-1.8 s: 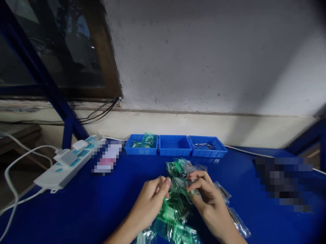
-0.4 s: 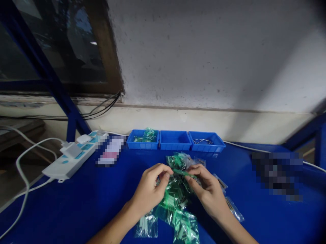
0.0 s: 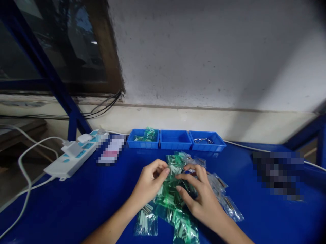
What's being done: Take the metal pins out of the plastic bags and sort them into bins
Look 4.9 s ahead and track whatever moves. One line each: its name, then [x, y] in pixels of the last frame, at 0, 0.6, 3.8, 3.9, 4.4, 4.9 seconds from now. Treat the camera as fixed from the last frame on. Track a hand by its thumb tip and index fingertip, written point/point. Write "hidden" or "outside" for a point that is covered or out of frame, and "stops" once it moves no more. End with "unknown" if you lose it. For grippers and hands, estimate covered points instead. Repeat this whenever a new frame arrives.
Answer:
small green plastic bag of metal pins: [175, 171] [184, 171] [170, 164] [175, 165] [165, 193] [173, 179]
left hand: [169, 168]/[168, 173] [172, 175]/[175, 177] [165, 166]/[169, 162] [168, 167]/[172, 164] [166, 165]/[182, 182] [171, 168]/[175, 175]
right hand: [181, 186]/[177, 180] [186, 174]/[184, 174] unknown

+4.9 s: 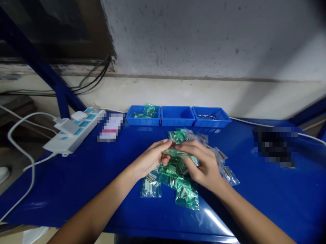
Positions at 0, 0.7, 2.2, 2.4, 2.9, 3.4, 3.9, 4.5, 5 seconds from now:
small green plastic bag of metal pins: [176, 152] [172, 152] [169, 146] [174, 140] [180, 139] [177, 136] [180, 140] [177, 136] [183, 139]
left hand: [174, 143]/[177, 148] [147, 118]/[148, 115] [164, 147]/[163, 143] [165, 142]/[167, 140] [169, 136]/[172, 137] [169, 139]/[170, 138] [172, 146]/[179, 149] [170, 139]/[171, 142] [177, 149]/[182, 142]
right hand: [183, 158]/[173, 153] [177, 152]/[172, 151] [177, 150]/[174, 145] [186, 139]/[179, 146] [184, 145]/[186, 143] [189, 145]/[183, 143] [182, 143]/[180, 141] [183, 149]/[180, 142] [190, 139]/[190, 132]

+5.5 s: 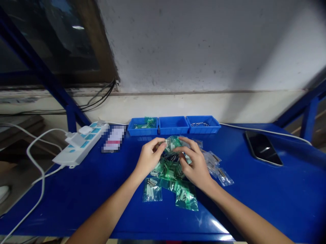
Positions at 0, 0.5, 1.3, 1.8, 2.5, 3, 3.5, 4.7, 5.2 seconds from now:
small green plastic bag of metal pins: [173, 144] [176, 143] [163, 161] [176, 152] [174, 152] [175, 153] [176, 151] [177, 149] [174, 145]
left hand: [167, 144]/[169, 144] [172, 149]/[170, 138] [157, 165]/[157, 155] [170, 156]/[173, 155] [172, 155]/[172, 154] [171, 149]/[173, 149] [170, 155]/[176, 144] [174, 156]/[177, 146] [172, 149]/[175, 148]
right hand: [180, 154]/[174, 152] [181, 146]/[179, 148] [170, 162]/[167, 159] [177, 147]/[175, 158] [179, 151]/[176, 151] [179, 157]/[173, 149] [181, 146]/[173, 147] [179, 150]/[179, 148] [183, 155]/[176, 151]

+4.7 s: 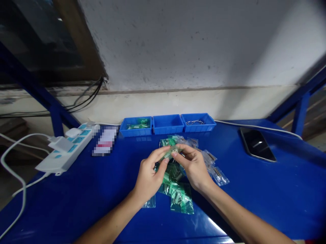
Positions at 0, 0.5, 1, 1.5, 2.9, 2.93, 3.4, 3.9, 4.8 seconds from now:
small green plastic bag of metal pins: [171, 152] [167, 147] [165, 146] [166, 148] [167, 142] [167, 143] [171, 144] [169, 148] [165, 155]
left hand: [168, 159]/[171, 148] [166, 151]/[169, 150] [164, 152]/[168, 145] [168, 154]/[171, 146] [161, 151]/[161, 143] [161, 151]/[162, 145] [164, 154]/[168, 155] [163, 154]/[165, 151] [157, 146]/[165, 150]
right hand: [172, 153]/[173, 150] [178, 158]/[170, 154] [172, 157]/[174, 166] [172, 159]/[171, 164] [175, 156]/[168, 152] [175, 153]/[169, 153] [177, 149]/[175, 148] [180, 148]/[175, 151] [177, 161]/[169, 159]

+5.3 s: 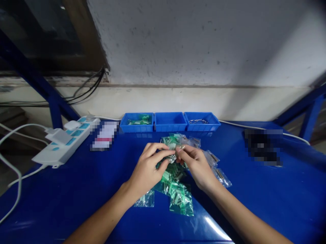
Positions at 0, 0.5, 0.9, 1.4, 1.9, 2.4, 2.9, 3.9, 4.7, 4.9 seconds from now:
small green plastic bag of metal pins: [173, 152] [165, 151] [170, 145] [171, 145] [168, 146] [168, 145] [168, 144] [167, 143] [168, 152] [168, 145]
left hand: [167, 158]/[176, 153] [157, 143]/[163, 156] [162, 151]/[166, 147] [163, 148]/[168, 151] [163, 150]/[165, 146] [160, 144]/[168, 155] [163, 151]/[167, 146] [160, 147]/[163, 144] [164, 148]/[167, 154] [163, 148]/[165, 148]
right hand: [177, 147]/[176, 158] [178, 157]/[168, 151] [176, 152]/[171, 153] [178, 150]/[172, 145] [175, 154]/[169, 153] [177, 153]/[169, 148] [176, 151]/[170, 149] [174, 156]/[170, 149] [180, 161]/[166, 150] [175, 158]/[170, 147]

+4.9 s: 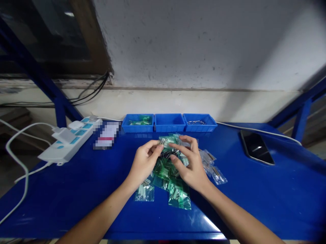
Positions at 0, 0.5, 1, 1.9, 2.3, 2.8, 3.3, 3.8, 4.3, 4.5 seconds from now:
small green plastic bag of metal pins: [168, 143] [174, 145] [169, 151] [167, 145] [163, 140] [170, 141] [170, 141] [164, 141] [175, 138] [176, 138]
left hand: [163, 146]/[164, 147] [168, 150]/[171, 151] [163, 147]/[166, 150] [161, 143]/[165, 152] [154, 139]/[158, 139] [163, 148]/[162, 141] [159, 147]/[159, 146] [163, 144]/[160, 141] [165, 146]/[173, 146] [159, 142]/[164, 138]
right hand: [174, 155]/[169, 145] [176, 148]/[172, 149] [180, 162]/[166, 150] [177, 156]/[164, 147] [178, 156]/[169, 144] [174, 151]/[170, 147] [171, 152]/[170, 147] [170, 153]/[168, 149] [179, 140]/[176, 150] [180, 141]/[180, 147]

